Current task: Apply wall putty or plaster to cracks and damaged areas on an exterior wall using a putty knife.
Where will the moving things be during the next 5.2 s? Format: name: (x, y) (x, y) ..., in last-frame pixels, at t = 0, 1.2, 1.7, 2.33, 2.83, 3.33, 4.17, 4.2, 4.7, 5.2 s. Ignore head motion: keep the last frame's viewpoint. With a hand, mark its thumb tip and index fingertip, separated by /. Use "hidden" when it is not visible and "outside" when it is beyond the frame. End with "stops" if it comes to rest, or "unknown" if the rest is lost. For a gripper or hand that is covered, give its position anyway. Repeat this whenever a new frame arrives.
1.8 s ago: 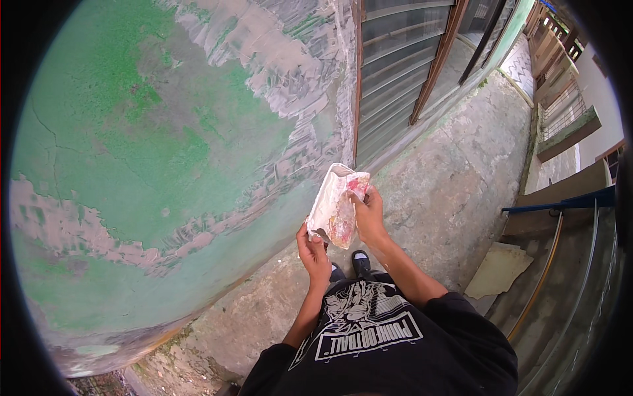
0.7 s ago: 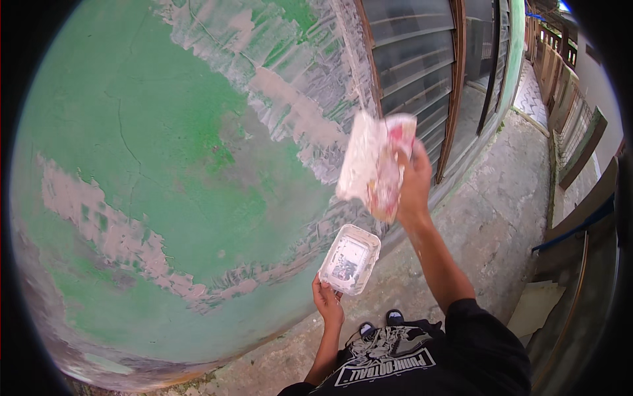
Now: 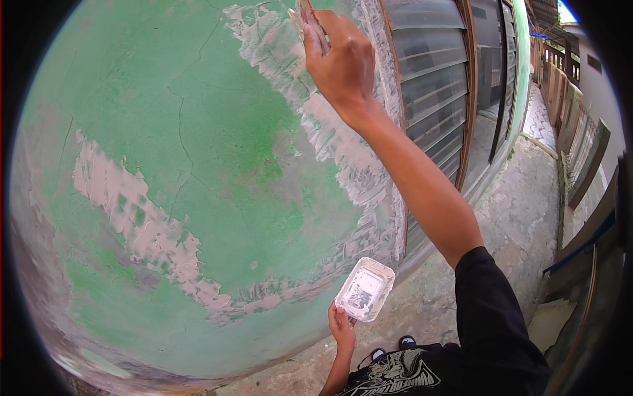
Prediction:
white plastic putty tray: (365, 290) (358, 310) (333, 317) (339, 318) (344, 316) (346, 315) (337, 315) (336, 316) (337, 313) (346, 308)
red-stained plastic putty scraper: (310, 24) (301, 31) (242, 62) (288, 54) (297, 56) (265, 95) (250, 66) (247, 69) (256, 24) (251, 31)
left hand: (340, 309)/(337, 300) (330, 325)/(329, 316) (310, 334)/(308, 325) (313, 336)/(312, 327) (318, 332)/(316, 324) (320, 331)/(319, 323) (312, 333)/(310, 325) (311, 333)/(310, 325) (311, 330)/(311, 323) (320, 324)/(319, 318)
right hand: (309, 31)/(315, 18) (303, 47)/(302, 31) (230, 81)/(232, 58) (287, 75)/(288, 60) (296, 74)/(294, 65) (275, 116)/(269, 99) (247, 87)/(241, 65) (244, 90)/(236, 69) (263, 37)/(262, 29) (260, 51)/(258, 42)

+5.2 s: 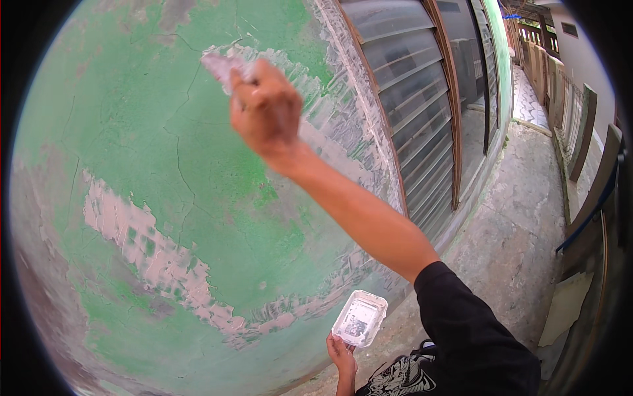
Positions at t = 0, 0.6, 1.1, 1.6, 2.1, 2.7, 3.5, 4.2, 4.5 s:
white plastic putty tray: (359, 319) (363, 309) (358, 303) (359, 296) (364, 292) (358, 301) (362, 301) (363, 305) (365, 307)
red-stained plastic putty scraper: (229, 69) (215, 103) (239, 91) (258, 59) (225, 61) (208, 68) (252, 49) (229, 69) (253, 66)
left hand: (335, 337)/(333, 331) (337, 328)/(337, 320) (328, 319)/(330, 312) (323, 305)/(330, 300) (326, 300)/(335, 295) (323, 309)/(329, 304) (328, 309)/(335, 306) (330, 312)/(337, 309) (332, 314)/(338, 310)
right hand: (240, 86)/(238, 78) (226, 117)/(221, 106) (248, 109)/(241, 95) (269, 78)/(260, 66) (234, 87)/(227, 70) (219, 95)/(212, 75) (252, 66)/(250, 55) (231, 83)/(226, 71) (259, 87)/(255, 74)

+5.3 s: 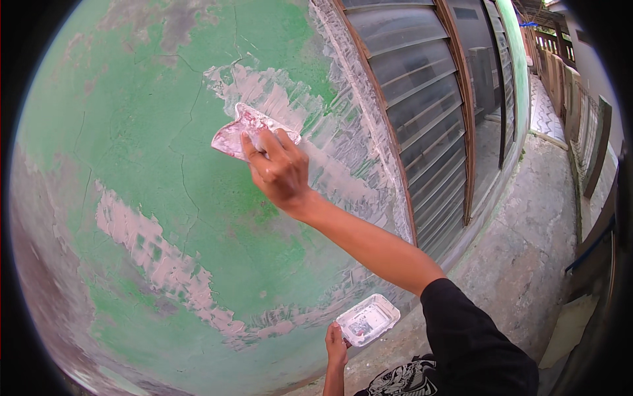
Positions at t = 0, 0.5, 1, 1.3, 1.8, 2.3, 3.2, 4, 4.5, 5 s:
white plastic putty tray: (368, 320) (365, 323) (364, 325) (363, 325) (363, 325) (361, 330) (355, 331) (390, 325) (414, 322) (424, 318)
red-stained plastic putty scraper: (249, 133) (256, 137) (265, 131) (258, 148) (261, 138) (269, 133) (242, 177) (402, 296) (411, 302) (414, 299)
left hand: (334, 324)/(341, 322) (333, 327)/(339, 324) (331, 329)/(338, 326) (330, 329)/(337, 326) (330, 329)/(337, 326) (328, 333)/(335, 330) (322, 336)/(330, 331) (355, 313)/(368, 311) (379, 305)/(390, 302) (393, 300)/(403, 297)
right hand: (256, 156)/(247, 137) (253, 163)/(247, 144) (269, 153)/(254, 139) (264, 167)/(253, 153) (263, 160)/(253, 142) (275, 153)/(263, 140) (258, 197)/(246, 181) (411, 292)/(417, 291) (422, 303)/(421, 295) (423, 300)/(423, 294)

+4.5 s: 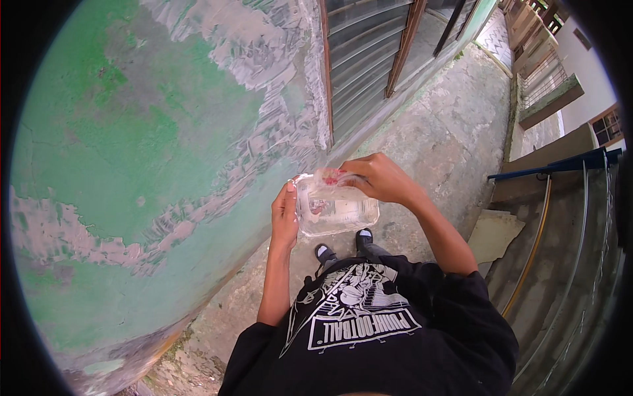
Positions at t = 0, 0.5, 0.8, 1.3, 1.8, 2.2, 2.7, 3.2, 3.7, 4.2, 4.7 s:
white plastic putty tray: (336, 206) (349, 202) (350, 198) (348, 193) (347, 197) (340, 199) (338, 200) (336, 201) (333, 200) (333, 197) (330, 193)
red-stained plastic putty scraper: (331, 182) (334, 177) (332, 178) (334, 158) (325, 172) (318, 183) (311, 185) (312, 180) (312, 195) (319, 194) (318, 207)
left hand: (289, 186)/(303, 179) (306, 177)/(319, 173) (310, 176)/(319, 169) (306, 174)/(318, 170) (304, 181)/(317, 178) (296, 182)/(309, 177) (290, 181)/(303, 172) (286, 183)/(302, 176) (285, 186)/(298, 177) stops
right hand: (346, 183)/(345, 173) (347, 179)/(345, 171) (344, 177)/(344, 169) (341, 162)/(348, 154) unknown

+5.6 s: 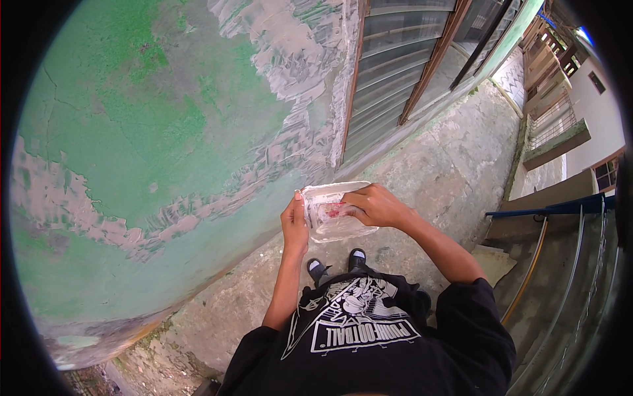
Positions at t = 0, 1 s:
white plastic putty tray: (339, 212) (324, 211)
red-stained plastic putty scraper: (336, 213) (369, 167)
left hand: (298, 196)/(309, 191) (282, 203)/(296, 200)
right hand: (348, 215)/(344, 205) (375, 175)/(374, 169)

